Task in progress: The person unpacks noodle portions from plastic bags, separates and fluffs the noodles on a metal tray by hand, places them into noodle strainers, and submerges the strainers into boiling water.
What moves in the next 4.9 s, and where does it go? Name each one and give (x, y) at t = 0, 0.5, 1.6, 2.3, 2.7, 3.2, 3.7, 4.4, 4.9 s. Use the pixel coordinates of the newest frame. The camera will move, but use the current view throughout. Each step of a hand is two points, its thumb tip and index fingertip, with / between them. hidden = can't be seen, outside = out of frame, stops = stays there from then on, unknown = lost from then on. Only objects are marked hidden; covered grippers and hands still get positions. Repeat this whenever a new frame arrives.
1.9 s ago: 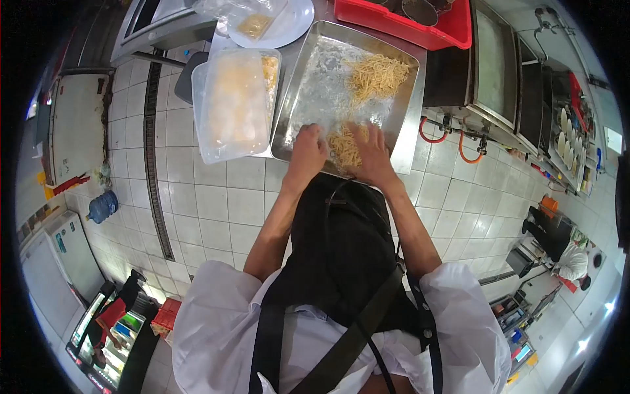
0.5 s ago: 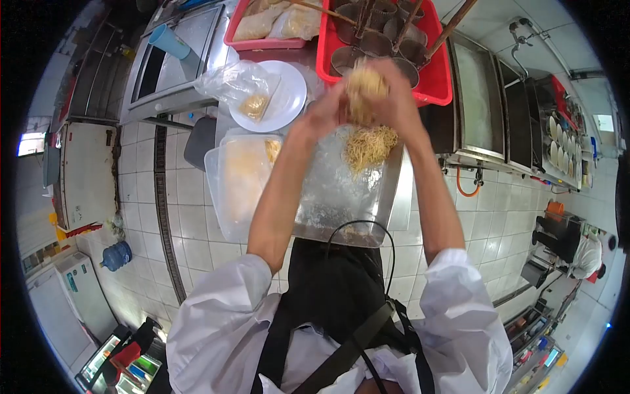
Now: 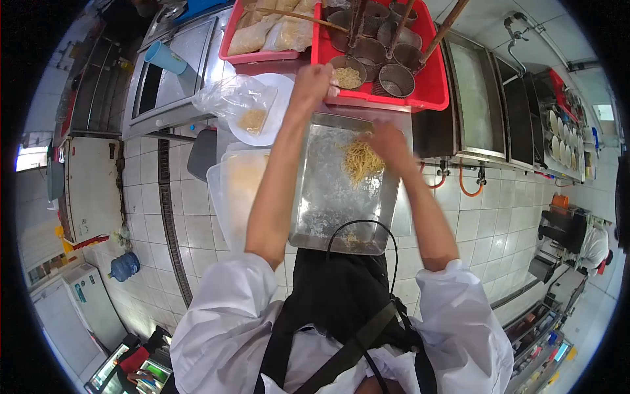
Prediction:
portion of loose yellow noodles: (362, 159) (354, 165) (394, 84) stops
nearly empty clear plastic bag: (236, 103) (236, 103) (236, 103) (241, 105) (259, 92) (352, 142) (362, 167) (377, 200) (305, 162)
small compact clump of noodles: (252, 120) (252, 120) (252, 120) (252, 120) (267, 106) (348, 173) (360, 178) (338, 168) (338, 168)
left hand: (334, 69)/(339, 79) (343, 169)/(343, 163) (379, 67)/(385, 74) (235, 113)/(227, 128) (238, 104)/(240, 109) (336, 172)/(352, 186) (348, 195)/(352, 212) (354, 224)/(329, 183) (281, 181)/(277, 163)
right hand: (365, 135)/(369, 116) (356, 179)/(352, 153) (410, 85)/(408, 69) (410, 73)/(406, 68) (303, 134)/(304, 124) (351, 142)/(354, 141) (369, 164)/(376, 166) (370, 188)/(373, 183) (288, 178)/(286, 147)

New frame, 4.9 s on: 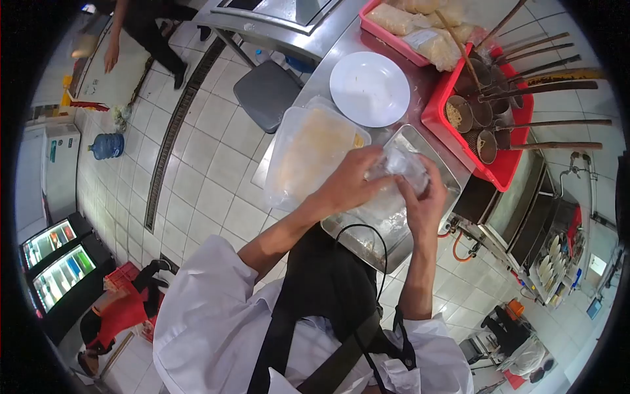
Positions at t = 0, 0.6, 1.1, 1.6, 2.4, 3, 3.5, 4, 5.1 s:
nearly empty clear plastic bag: (402, 168) (332, 186) (213, 150) (240, 103) hidden hidden hidden hidden hidden
white perforated plastic basket: (130, 314) (130, 314) (130, 314) (130, 314) (130, 314) (130, 314) (130, 314) (130, 314) (116, 300)
left hand: (391, 177)/(395, 159) (322, 205)/(325, 177) (157, 199)/(160, 196) (231, 304)/(235, 304) (172, 258)/(175, 258) (150, 271)/(152, 271) (152, 274)/(154, 272) (135, 322)/(136, 320) (143, 316)/(145, 317)
right hand: (398, 179)/(415, 152) (331, 215)/(343, 179) (217, 149)/(211, 144) (239, 114)/(240, 111) (35, 168)/(36, 165) (110, 185)/(111, 182) (67, 217)/(67, 215) (103, 297)/(103, 298) (107, 295)/(107, 292)

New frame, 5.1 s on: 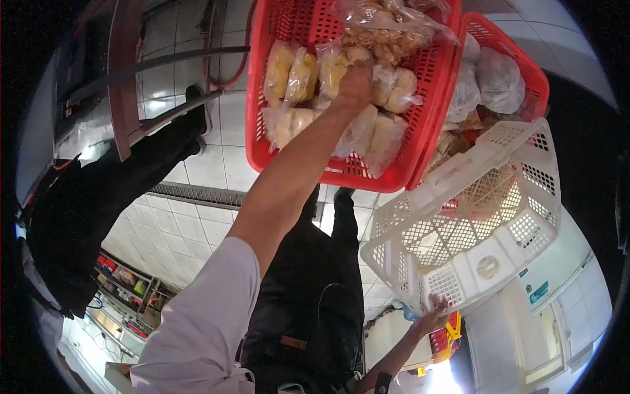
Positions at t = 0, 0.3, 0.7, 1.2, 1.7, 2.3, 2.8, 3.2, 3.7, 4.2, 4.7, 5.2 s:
white perforated plastic basket: (468, 222) (465, 195) (439, 147) hidden hidden hidden hidden hidden hidden hidden hidden hidden
full clear bag of yellow noodles: (333, 71) (327, 64) (145, 169) outside outside (213, 391) (206, 382) (195, 378) (192, 360) stops
left hand: (372, 76)/(367, 68) (352, 76)/(350, 68) (137, 285)/(144, 280) outside outside outside/(212, 393) (203, 388)/(204, 387) (195, 385)/(195, 383) (193, 365)/(193, 365) stops
right hand: (447, 300)/(445, 297) (452, 293)/(449, 290) (463, 269)/(462, 262) outside outside outside (201, 387)/(200, 387) (193, 384)/(192, 383) (191, 364)/(191, 363) stops

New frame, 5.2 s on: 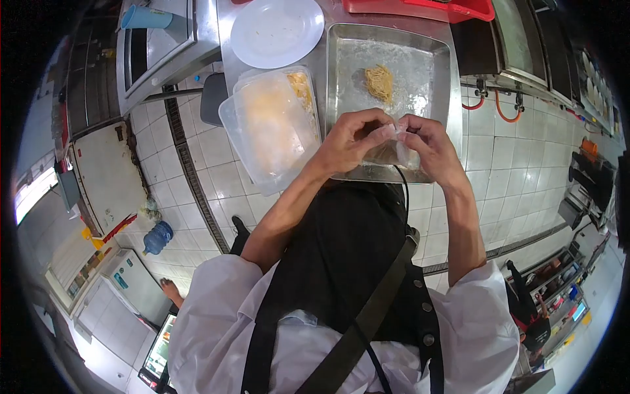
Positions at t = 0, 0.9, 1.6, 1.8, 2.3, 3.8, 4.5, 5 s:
full clear bag of yellow noodles: (388, 150) (393, 153) (400, 148) (402, 147) (400, 145) (392, 147) (393, 157) (389, 158)
left hand: (392, 133)/(392, 133) (389, 145)/(391, 136) (397, 142)/(396, 122) (402, 140)/(398, 120) (396, 141)/(395, 124) (378, 153)/(383, 141) (384, 151)/(383, 147) (388, 124)/(383, 132)
right hand: (400, 133)/(398, 137) (401, 136)/(396, 135) (404, 128)/(399, 130) (404, 128)/(399, 131) (403, 126)/(399, 129) (405, 145)/(408, 137) (399, 161)/(406, 137) (408, 152)/(407, 139)

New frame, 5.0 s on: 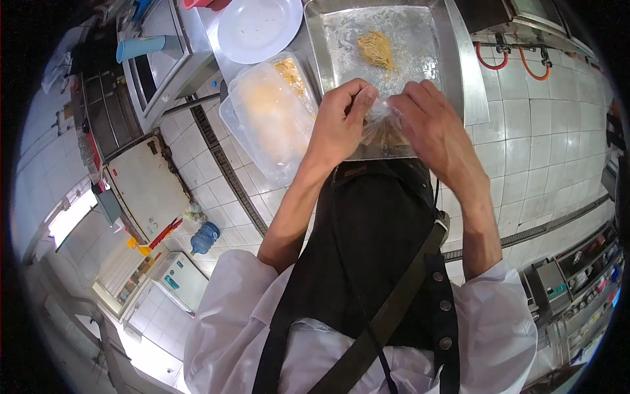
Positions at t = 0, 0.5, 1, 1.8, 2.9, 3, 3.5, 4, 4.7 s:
full clear bag of yellow noodles: (383, 128) (390, 112) (391, 108) (384, 123) (397, 109) (397, 110) (391, 119) (391, 118) (388, 108)
left hand: (373, 89)/(373, 100) (379, 105)/(377, 97) (373, 104)/(373, 90) (388, 140)/(387, 100) (385, 134)/(378, 110) (385, 132)/(376, 113) (388, 139)/(379, 111) (378, 128)/(365, 119) (364, 119)/(359, 118)
right hand: (404, 117)/(400, 102) (401, 92)/(401, 88) (397, 117)/(401, 101) (395, 132)/(385, 110) (373, 130)/(381, 114) (374, 130)/(380, 114) (387, 134)/(383, 117) (374, 132)/(378, 117) (383, 133)/(379, 116)

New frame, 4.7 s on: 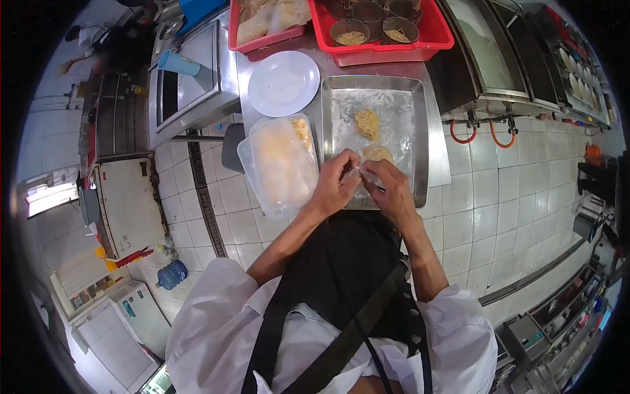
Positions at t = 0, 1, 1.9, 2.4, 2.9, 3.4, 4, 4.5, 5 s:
full clear bag of yellow noodles: (372, 163) (379, 166) (367, 173) (359, 174) (361, 169) (368, 168) (392, 159) (387, 188) (407, 200)
left hand: (355, 168)/(352, 168) (359, 169)/(355, 169) (355, 170)/(358, 169) (330, 158)/(332, 156) (350, 163)/(347, 148) (356, 161)/(359, 144) (390, 177)/(378, 138) (389, 172)/(384, 168) (390, 172)/(405, 181)
right hand: (367, 180)/(366, 166) (359, 183)/(364, 167) (378, 174)/(385, 167) (370, 178)/(371, 171) (375, 168)/(377, 163) (390, 157)/(390, 153) (435, 143)/(458, 96) (405, 173)/(402, 168) (412, 169)/(422, 164)

